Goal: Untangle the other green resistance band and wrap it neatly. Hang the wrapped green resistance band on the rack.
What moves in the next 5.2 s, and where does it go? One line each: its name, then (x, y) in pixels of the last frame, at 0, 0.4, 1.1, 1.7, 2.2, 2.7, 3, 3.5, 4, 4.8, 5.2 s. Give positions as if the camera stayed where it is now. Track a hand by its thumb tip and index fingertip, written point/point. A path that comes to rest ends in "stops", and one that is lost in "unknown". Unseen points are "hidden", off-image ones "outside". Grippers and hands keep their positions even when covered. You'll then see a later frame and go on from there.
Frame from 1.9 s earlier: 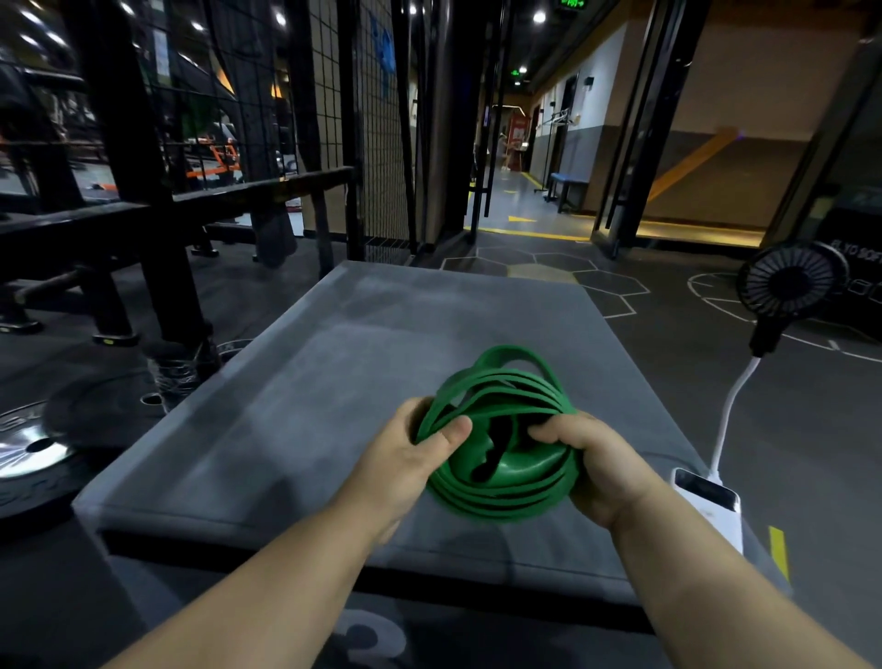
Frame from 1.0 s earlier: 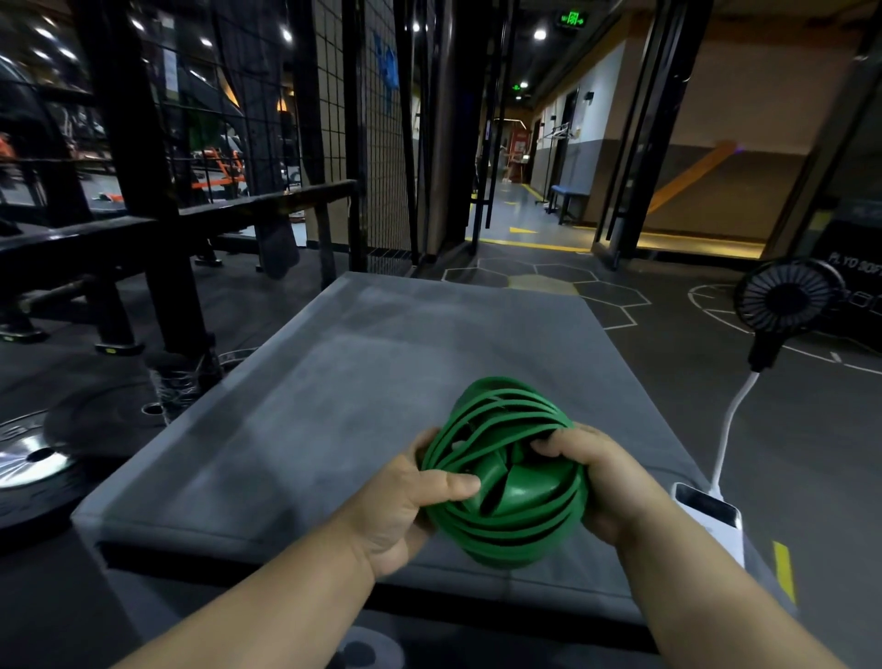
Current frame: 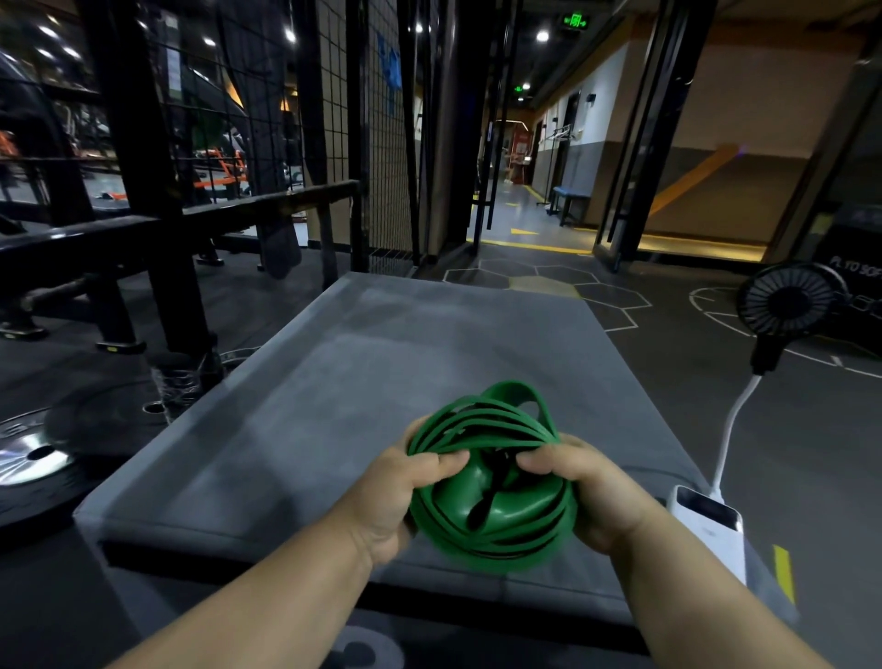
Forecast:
bright green resistance band: (492, 480) (499, 500) (486, 502) (500, 499) (452, 468) (83, 335) hidden outside outside outside outside
left hand: (473, 465)/(478, 433) (477, 521)/(458, 383) (464, 479)/(472, 408) (476, 516)/(465, 396) (432, 467)/(422, 377) (126, 329)/(92, 237) outside outside outside outside outside
right hand: (518, 472)/(477, 452) (522, 495)/(479, 462) (508, 477)/(475, 445) (516, 462)/(483, 424) (474, 453)/(463, 395) (198, 311)/(211, 247) outside outside outside outside outside

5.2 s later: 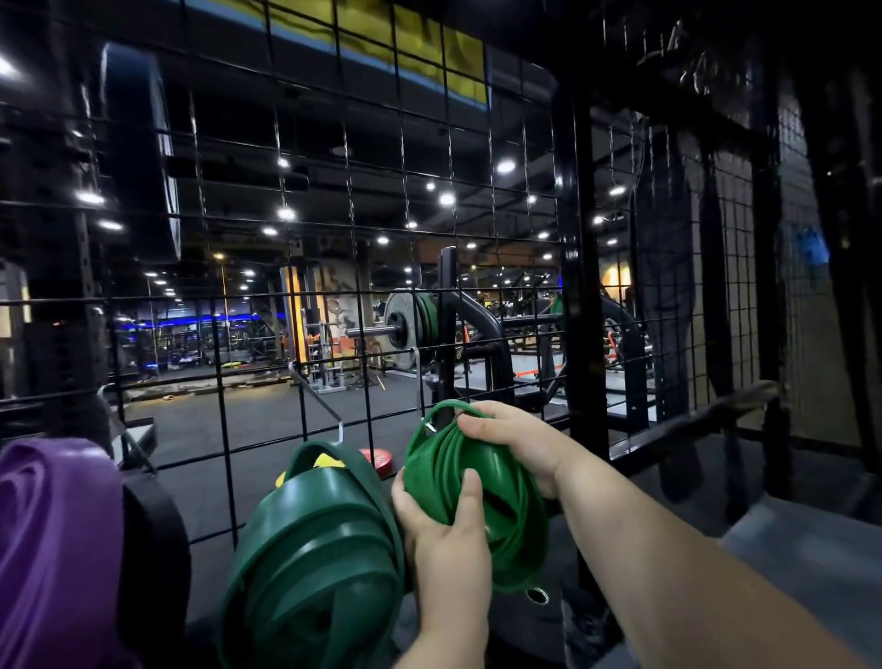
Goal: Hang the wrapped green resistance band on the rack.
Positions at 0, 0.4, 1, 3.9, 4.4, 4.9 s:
bright green resistance band: (480, 494) (477, 475) (468, 506) (326, 572) stops
dark green resistance band: (317, 566) (317, 566) (308, 582) outside (245, 647) (265, 594)
left hand: (471, 466)/(407, 457) (462, 445)/(387, 442) (456, 480)/(415, 466) unknown
right hand: (451, 422)/(443, 427) (442, 406)/(431, 432) (441, 447)/(442, 442) outside/(270, 579) (312, 647)/(309, 536) (317, 610)/(328, 522)

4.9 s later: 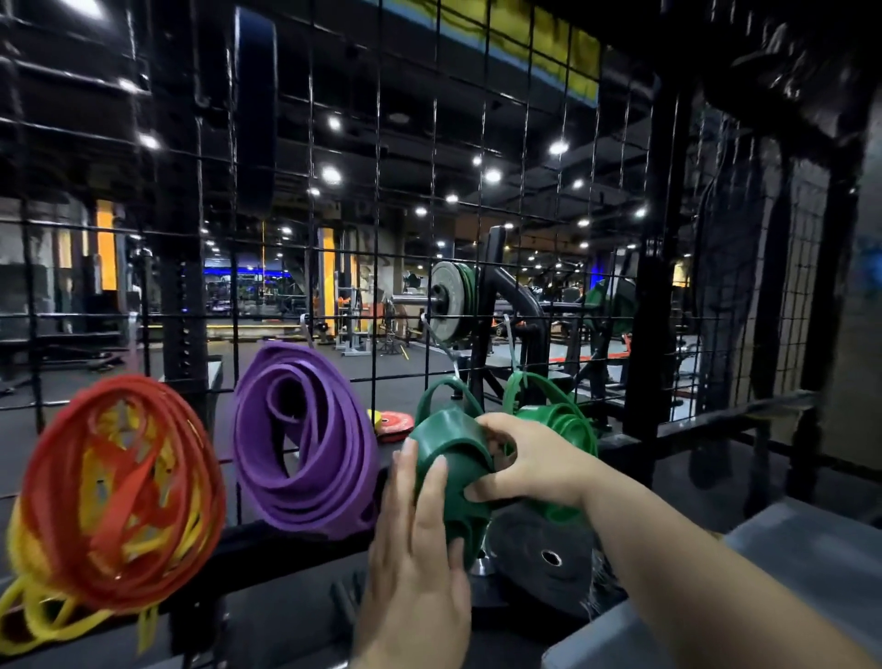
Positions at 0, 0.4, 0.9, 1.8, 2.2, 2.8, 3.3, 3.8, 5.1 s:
dark green resistance band: (449, 469) (448, 469) (461, 457) (462, 454) (463, 450) (464, 447) (461, 444) (466, 442) (459, 450)
left hand: (459, 552)/(437, 454) (455, 527)/(430, 452) (460, 486)/(436, 412) (440, 472)/(427, 383) (443, 461)/(438, 375) (436, 462)/(434, 381) (429, 466)/(430, 388) (426, 456)/(420, 375) (426, 466)/(410, 387)
right hand: (461, 494)/(458, 439) (466, 494)/(463, 444) (445, 411)/(465, 368) (418, 399)/(432, 339) (437, 383)/(432, 332) (446, 360)/(434, 352) (453, 364)/(434, 362) (450, 353)/(448, 348) (432, 354)/(434, 349)

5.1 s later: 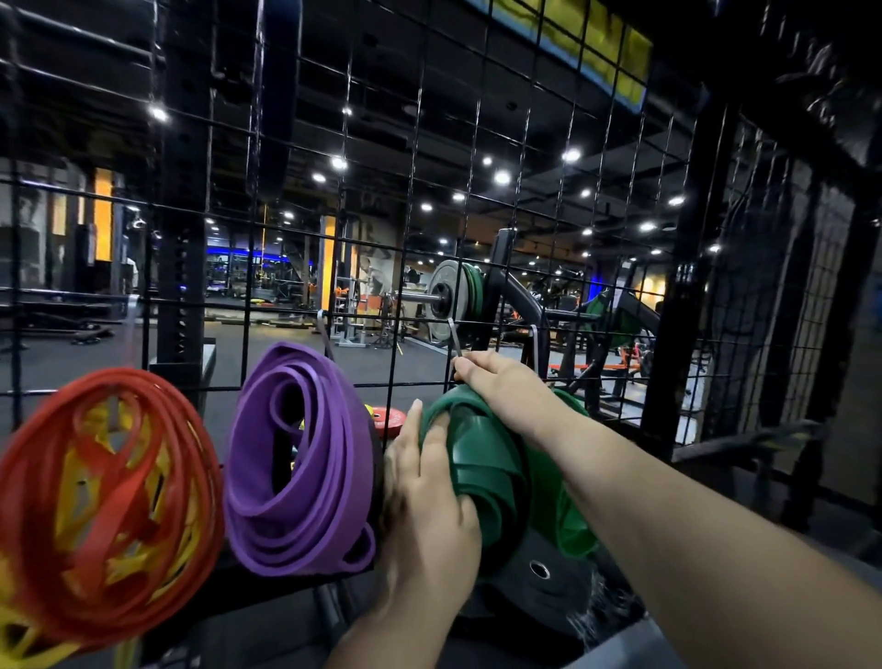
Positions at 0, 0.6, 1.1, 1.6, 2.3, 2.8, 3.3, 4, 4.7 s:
left hand: (446, 486)/(434, 399) (453, 497)/(439, 416) (471, 493)/(456, 387) (470, 441)/(462, 369) (470, 487)/(460, 408) (465, 492)/(459, 405) (464, 501)/(460, 419) (457, 490)/(452, 400) (477, 458)/(459, 387)
right hand: (455, 361)/(454, 355) (470, 355)/(447, 376) (464, 383)/(459, 369) (460, 379)/(455, 373) (449, 402)/(446, 369) (469, 362)/(451, 373) (460, 371)/(451, 363) (453, 389)/(449, 375) (457, 359)/(450, 381)

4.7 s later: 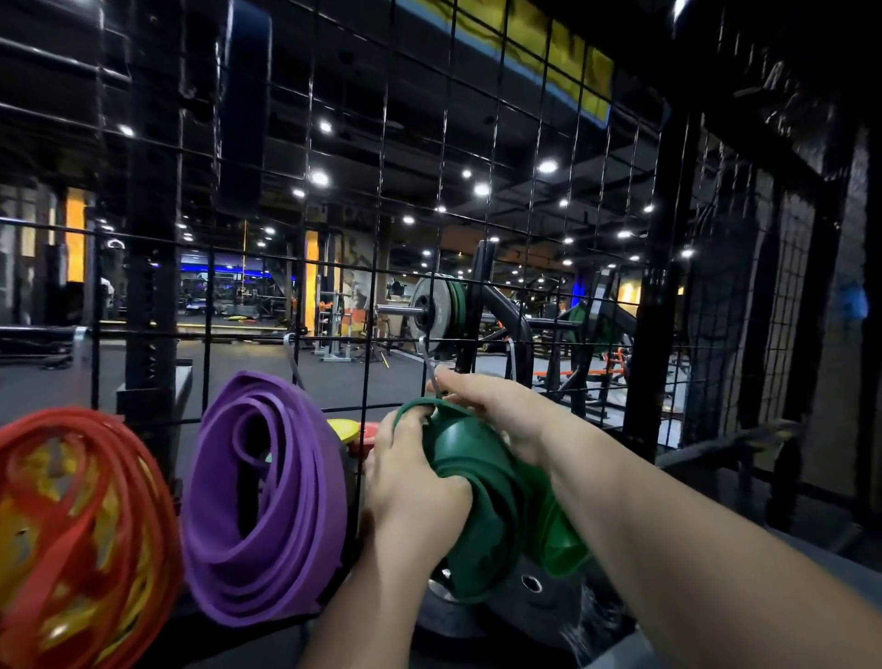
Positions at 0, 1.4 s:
dark green resistance band: (474, 497) (452, 523)
left hand: (454, 482)/(434, 407) (424, 534)/(383, 460)
right hand: (431, 379)/(425, 402) (407, 417)/(442, 385)

